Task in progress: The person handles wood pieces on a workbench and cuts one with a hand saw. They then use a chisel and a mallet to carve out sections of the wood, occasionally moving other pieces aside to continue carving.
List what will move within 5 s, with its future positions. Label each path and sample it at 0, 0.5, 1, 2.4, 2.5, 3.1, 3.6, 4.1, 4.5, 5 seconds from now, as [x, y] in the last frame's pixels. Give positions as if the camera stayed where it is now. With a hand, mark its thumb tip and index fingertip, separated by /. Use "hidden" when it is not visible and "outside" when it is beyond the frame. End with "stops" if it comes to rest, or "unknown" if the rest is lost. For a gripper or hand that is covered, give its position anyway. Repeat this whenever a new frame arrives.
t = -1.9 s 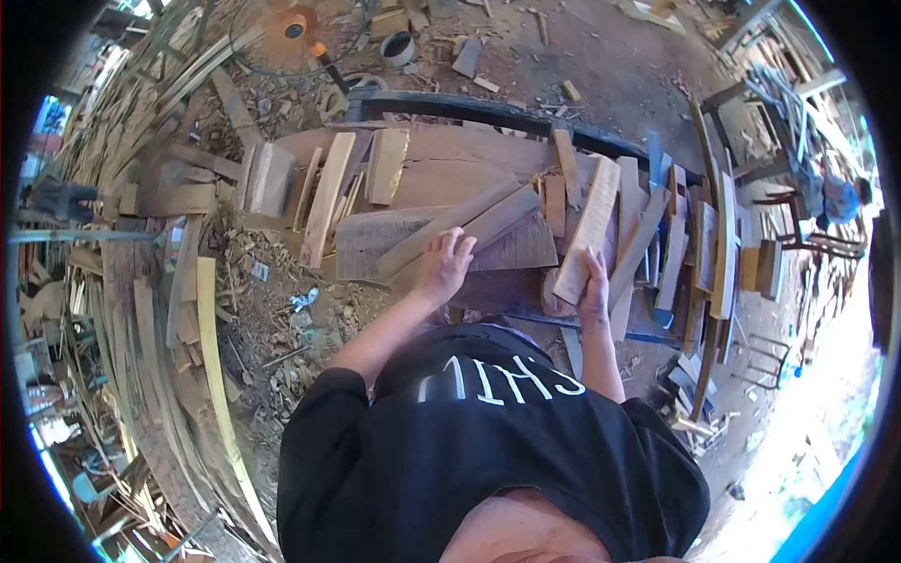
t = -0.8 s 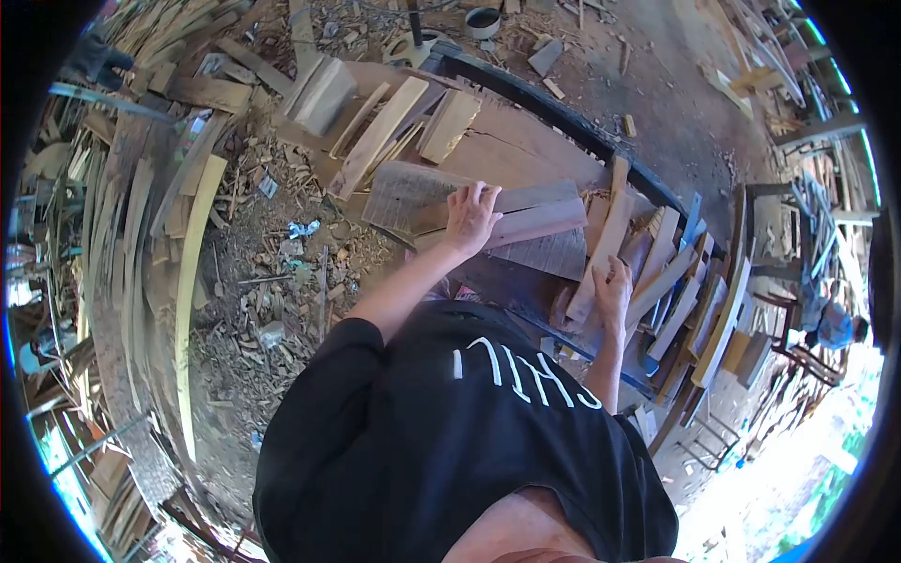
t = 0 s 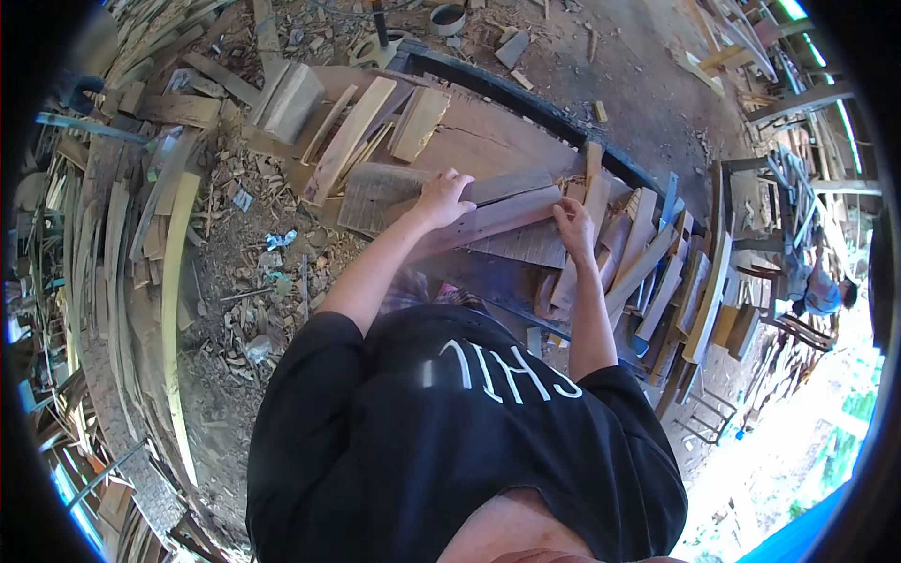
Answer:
reddish wooden plank: [486, 224] [479, 226] [497, 225] [474, 230] [473, 230] [473, 230] [472, 230] [474, 238] stops
thin brown wooden slat: [486, 196] [486, 196] [486, 196] [486, 196] [486, 196] [486, 196] [486, 196] [493, 222] [482, 218] [481, 218]
thin grey-brown wooden slat: [476, 190] [438, 171] [487, 199] [464, 182] [463, 181] [467, 185] [469, 184] [484, 199] [431, 179] [372, 179]
left hand: [471, 207]/[469, 180] [441, 188]/[433, 159] [494, 209]/[494, 180] [468, 173]/[476, 170] [467, 170]/[475, 165] [477, 190]/[481, 167] [482, 190]/[483, 172] [491, 215]/[495, 188] [432, 174]/[432, 162] [378, 194]/[371, 173]

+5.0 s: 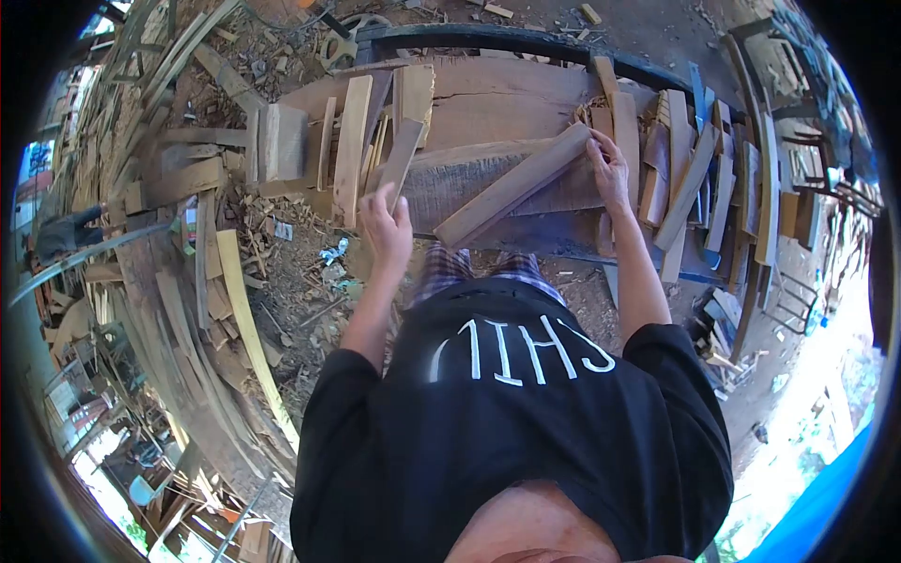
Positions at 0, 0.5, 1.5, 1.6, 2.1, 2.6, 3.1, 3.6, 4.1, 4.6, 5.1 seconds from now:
reddish wooden plank: [518, 191] [536, 190] [536, 190] [536, 190] [536, 190] [535, 195] [512, 204] [511, 192] [519, 198] [560, 191] [546, 169]
thin brown wooden slat: [512, 183] [519, 181] [550, 231] [548, 230] [582, 232] [652, 249] [641, 270] [658, 264] [645, 265] [629, 281] [616, 304]
left hand: [401, 199]/[385, 182] [449, 231]/[436, 219] [468, 249]/[464, 245] [464, 250]/[461, 247] [494, 250]/[487, 237] [484, 225]/[475, 198] [450, 212]/[462, 202] [470, 170]/[459, 153] [525, 175]/[469, 118] [624, 189]/[620, 131] [597, 164]/[582, 143]
right hand: [589, 142]/[588, 132] [601, 150]/[603, 136] [631, 227]/[638, 215] [628, 227]/[635, 213] [655, 218]/[640, 210] [689, 213]/[675, 210] [650, 222]/[636, 208] [658, 238]/[653, 221] [638, 234]/[632, 222] [610, 247]/[597, 240] [587, 269]/[579, 273]

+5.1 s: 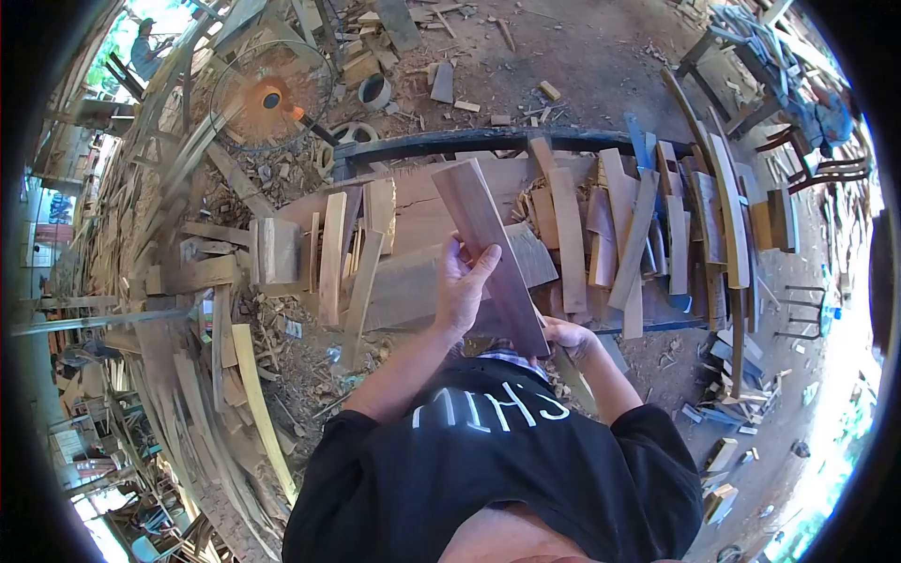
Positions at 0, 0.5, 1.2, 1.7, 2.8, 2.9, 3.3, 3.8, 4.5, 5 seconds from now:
reddish wooden plank: [493, 258] [443, 240] [449, 241] [478, 260] [477, 263] [474, 264] [487, 265] [505, 257] [509, 258] [514, 257]
thin brown wooden slat: [569, 369] [570, 345] [576, 320] [639, 302] [472, 258] [463, 256] [464, 258] [472, 256] stops
left hand: [492, 249]/[480, 234] [431, 214]/[421, 207] [425, 196]/[422, 193] [502, 230]/[496, 225] [450, 267]/[454, 250] [449, 268]/[449, 248] [457, 279]/[446, 251] [462, 273]/[447, 248] stops
right hand: [530, 341]/[524, 346] [548, 316]/[539, 317] [562, 297]/[561, 295] [724, 285]/[686, 261] [524, 244]/[526, 248] [532, 253]/[542, 256] [538, 237]/[546, 226] [544, 236]/[551, 222] stops

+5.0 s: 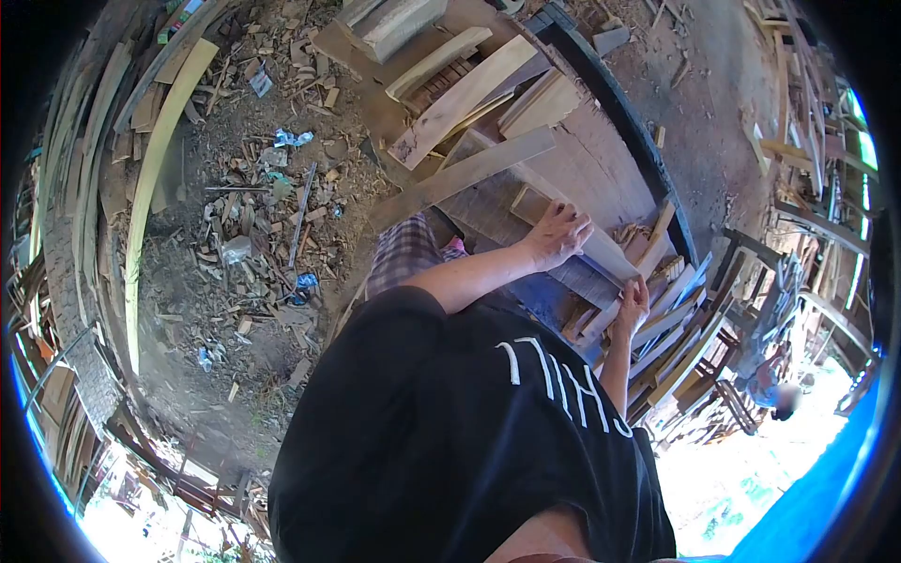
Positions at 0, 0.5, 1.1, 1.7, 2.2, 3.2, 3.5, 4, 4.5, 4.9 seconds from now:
right hand: [628, 281]/[638, 276] [628, 280]/[643, 272] [630, 279]/[642, 270] [626, 287]/[641, 266] [627, 290]/[643, 267] [617, 292]/[628, 268] [618, 289]/[628, 265] [620, 290]/[629, 266] [616, 275]/[627, 258] [580, 266]/[585, 243]

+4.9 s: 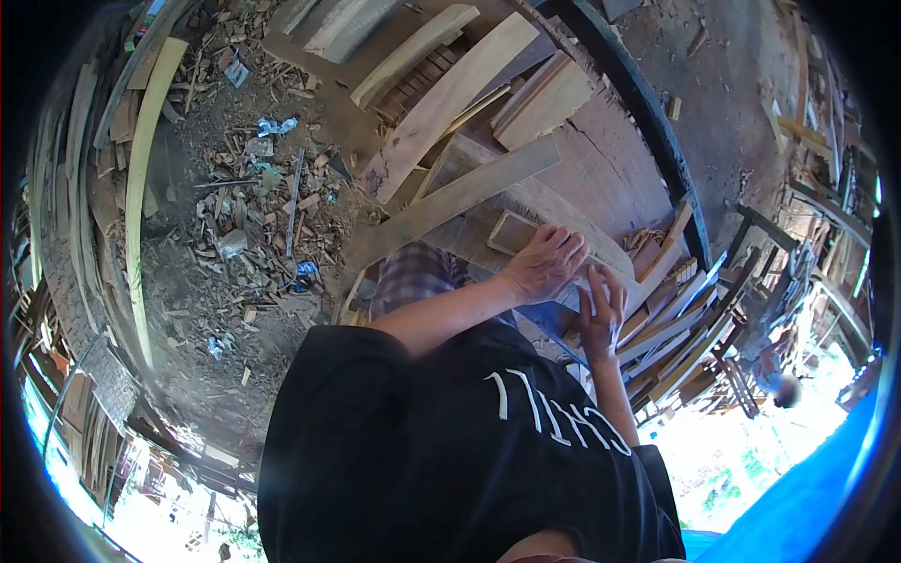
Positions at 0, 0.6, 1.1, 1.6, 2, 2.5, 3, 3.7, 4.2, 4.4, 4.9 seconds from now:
reddish wooden plank: [572, 274] [559, 267] [573, 274] [584, 278] [592, 284] [600, 299] [602, 293] [607, 290] [603, 292] stops
thin brown wooden slat: [572, 265] [561, 254] [577, 263] [590, 269] [597, 274] [606, 291] [608, 285] [614, 283] [611, 284] stops
hand saw with bluish blade: [690, 296] [690, 296] [690, 296] [690, 296] [690, 296] [690, 296] [690, 296] [690, 296] [690, 296] [674, 314] [679, 333]
left hand: [574, 278]/[583, 246] [530, 267]/[513, 215] [511, 273]/[493, 228] [555, 278]/[576, 244] [580, 284]/[596, 256] [610, 287]/[617, 271] [645, 273]/[630, 263] [642, 274]/[623, 273] [644, 273]/[623, 269] stops
right hand: [583, 294]/[590, 272] [582, 305]/[593, 270] [589, 304]/[599, 272] [586, 306]/[602, 274] [588, 311]/[608, 281] [605, 327]/[629, 303] [642, 349]/[657, 341] [654, 369]/[665, 369] [630, 371]/[645, 370] [629, 368]/[642, 369] [642, 382]/[656, 390]

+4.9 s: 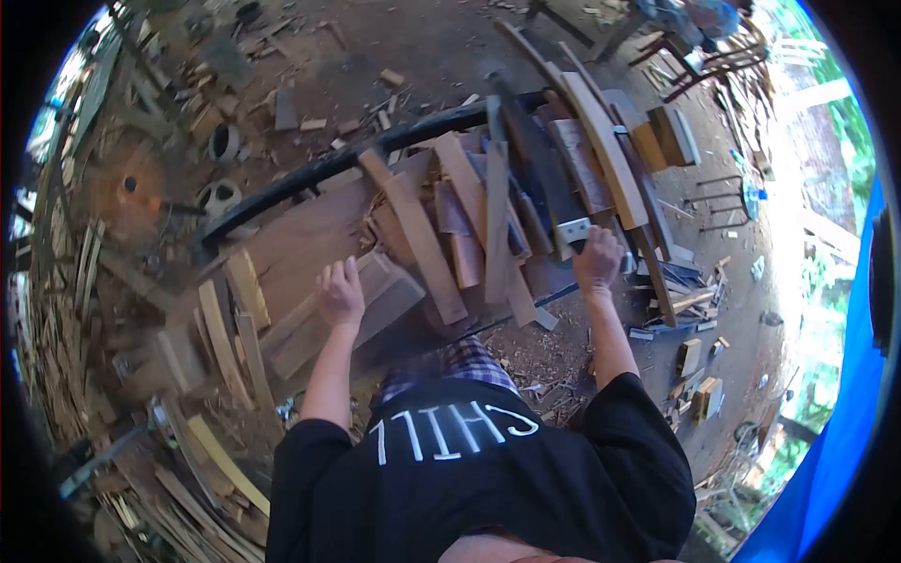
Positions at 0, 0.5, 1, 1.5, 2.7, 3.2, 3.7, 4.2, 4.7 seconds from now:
reddish wooden plank: [332, 321] [330, 324] [328, 327] [322, 329] [325, 330] [333, 326] [350, 312] [311, 340] [307, 338]
thin brown wooden slat: [327, 312] [325, 316] [322, 320] [317, 323] [320, 325] [327, 322] [345, 308] [306, 335] [303, 332]
hand saw with bluish blade: [542, 169] [421, 171] [423, 195] [398, 187] stops
left hand: [351, 260]/[346, 273] [350, 263]/[344, 277] [351, 263]/[344, 278] [347, 266]/[344, 279] [315, 342]/[294, 329] [315, 340]/[297, 327] [273, 367]/[253, 363] [275, 368]/[267, 368] [272, 368]/[267, 367]
right hand: [577, 246]/[594, 231] [450, 282]/[454, 275] [436, 285]/[460, 261] [372, 287]/[351, 268] [370, 291]/[351, 274] [380, 287]/[359, 269] [377, 287]/[358, 268] [370, 291]/[351, 272] [367, 293]/[348, 273]

